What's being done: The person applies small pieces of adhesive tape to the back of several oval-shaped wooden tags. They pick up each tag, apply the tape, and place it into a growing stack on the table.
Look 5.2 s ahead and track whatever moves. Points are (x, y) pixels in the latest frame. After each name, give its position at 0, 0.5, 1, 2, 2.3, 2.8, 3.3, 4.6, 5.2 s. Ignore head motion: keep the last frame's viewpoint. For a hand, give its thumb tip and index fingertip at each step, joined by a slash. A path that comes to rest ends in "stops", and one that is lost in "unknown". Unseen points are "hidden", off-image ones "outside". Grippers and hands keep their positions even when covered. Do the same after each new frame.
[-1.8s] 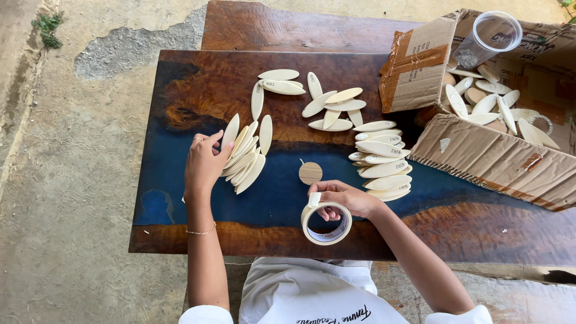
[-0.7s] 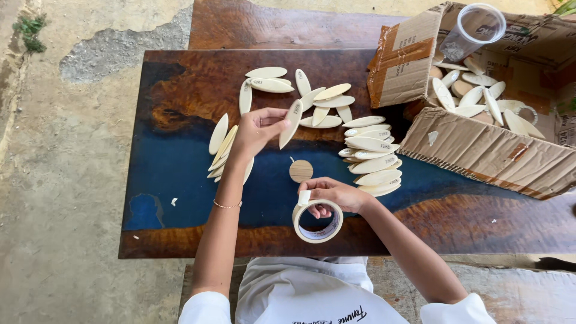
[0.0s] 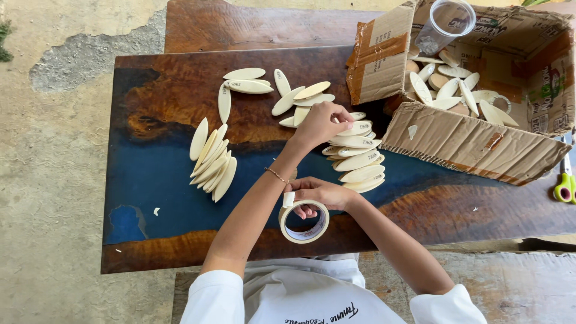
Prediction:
oval wooden tag with lettering: (248, 86) (248, 86) (251, 90) (254, 103) (261, 105) (304, 106) (359, 139) (360, 147) (360, 147)
left hand: (348, 128)/(352, 122) (312, 98)/(319, 97) (243, 102)/(241, 87) (246, 114)/(246, 103) (254, 116)/(247, 117) (295, 125)/(290, 107) (344, 147)/(347, 137) (344, 139)/(340, 132) (220, 95)/(223, 92)

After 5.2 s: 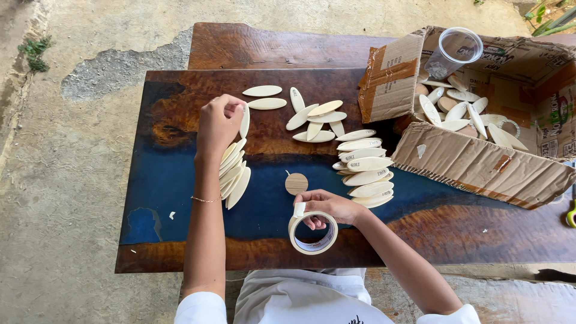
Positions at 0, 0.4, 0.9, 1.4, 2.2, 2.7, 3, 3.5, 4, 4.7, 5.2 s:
oval wooden tag with lettering: (244, 121) (249, 114) (247, 102) (313, 120) (336, 135) (342, 133) (366, 143) (360, 136) stops
left hand: (241, 109)/(244, 106) (252, 127)/(240, 110) (251, 117)/(244, 106) (316, 137)/(307, 118) (334, 149)/(331, 133) (338, 151)/(337, 130) (358, 157)/(360, 141) (354, 141)/(357, 131) (275, 106)/(289, 96) (260, 119)/(262, 110) (255, 89)/(261, 88)

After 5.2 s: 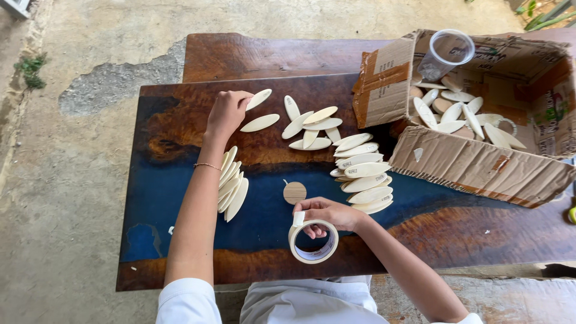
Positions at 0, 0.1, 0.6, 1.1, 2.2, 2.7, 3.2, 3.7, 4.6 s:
plain oval wooden tag: (260, 122) (260, 122) (260, 122) (260, 122) (213, 162) (216, 151) (216, 137) stops
oval wooden tag with lettering: (257, 99) (257, 107) (337, 150) (365, 163) stops
oval wooden tag with lettering: (310, 144) (310, 144) (310, 144) (310, 144) (310, 144) (310, 144) (310, 144) (303, 162) (294, 164)
left hand: (248, 99)/(254, 98) (249, 107)/(253, 101) (329, 156)/(335, 142) (358, 160)/(358, 157) (216, 171)/(208, 161) (253, 182)/(234, 151) (273, 150)/(268, 130) (291, 168)/(292, 159) (219, 156)/(199, 139)

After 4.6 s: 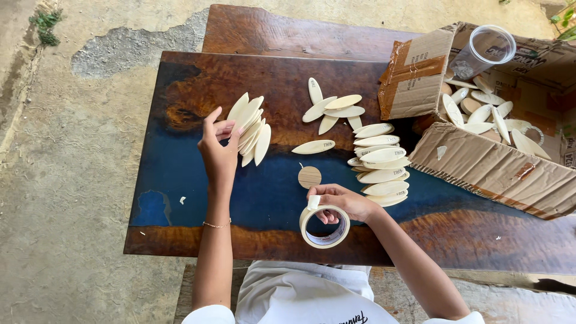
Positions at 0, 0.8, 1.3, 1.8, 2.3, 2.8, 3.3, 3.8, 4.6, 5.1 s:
oval wooden tag with lettering: (314, 147) (319, 147) (378, 139) (379, 132) stops
plain oval wooden tag: (318, 110) (318, 110) (318, 110) (318, 110) (320, 112) (302, 124) (240, 118) (245, 120) (251, 123) (251, 123)
oval wooden tag with lettering: (315, 91) (315, 91) (315, 91) (315, 91) (315, 91) (315, 91) (315, 91) (315, 91) (312, 110) (312, 129)
left hand: (240, 130)/(221, 110) (312, 156)/(316, 143) (371, 143)/(372, 132) (375, 125)/(383, 122) (315, 124)/(320, 105) (302, 133)/(300, 109) (243, 126)/(238, 110) (273, 123)/(272, 114) (305, 123)/(304, 119) (321, 134)/(311, 120)

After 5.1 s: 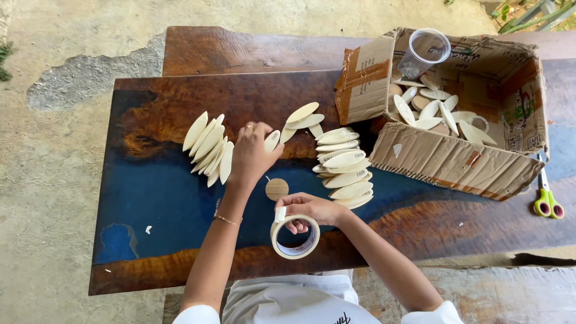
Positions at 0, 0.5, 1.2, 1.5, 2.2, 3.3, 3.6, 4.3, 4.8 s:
oval wooden tag with lettering: (272, 141) (280, 142) (341, 144) stops
oval wooden tag with lettering: (302, 112) (302, 112) (302, 112) (303, 113) (284, 128) (268, 141) stops
small white tape scrap: (267, 178) (267, 178) (267, 178) (267, 178) (267, 178) (270, 179) (182, 199) (133, 225) (137, 228)
left hand: (281, 146)/(270, 133) (280, 157)/(269, 135) (334, 126)/(333, 121) (298, 127)/(298, 111) (272, 131)/(272, 125) (267, 178)/(262, 180) (176, 200)/(181, 200) (127, 230)/(134, 226) (153, 193)/(162, 200)

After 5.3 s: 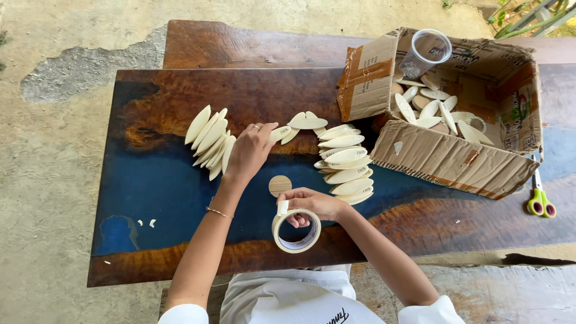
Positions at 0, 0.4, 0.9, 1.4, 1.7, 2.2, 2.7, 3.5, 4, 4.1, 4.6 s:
roll of masking tape: (296, 229) (296, 227) (296, 227) (277, 177) (285, 156) (283, 163) (279, 167) (273, 183) stops
oval wooden tag with lettering: (277, 134) (318, 134) (347, 141) (343, 145) stops
plain oval wooden tag: (309, 123) (309, 123) (309, 123) (310, 123) (281, 116) (240, 110) (197, 122) (199, 123) hidden hidden hidden
plain oval wooden tag: (292, 132) (292, 132) (292, 132) (292, 132) (292, 132) (292, 132) (292, 132) (286, 122) (200, 123) stops
left hand: (272, 143)/(275, 128) (319, 145)/(321, 123) (344, 152)/(345, 145) (299, 134)/(301, 121) (267, 123)/(269, 118) (234, 128)/(229, 120) (189, 139)/(189, 132) (282, 136)/(281, 117) (208, 143)/(199, 129) (215, 139)/(198, 123) (307, 123)/(321, 115)
right hand: (283, 204)/(278, 211) (285, 201)/(279, 209) (285, 201)/(277, 208) (284, 182)/(281, 180) (280, 170)/(281, 163) (276, 180)/(276, 174) (267, 183)/(264, 178) (259, 206)/(258, 207) stops

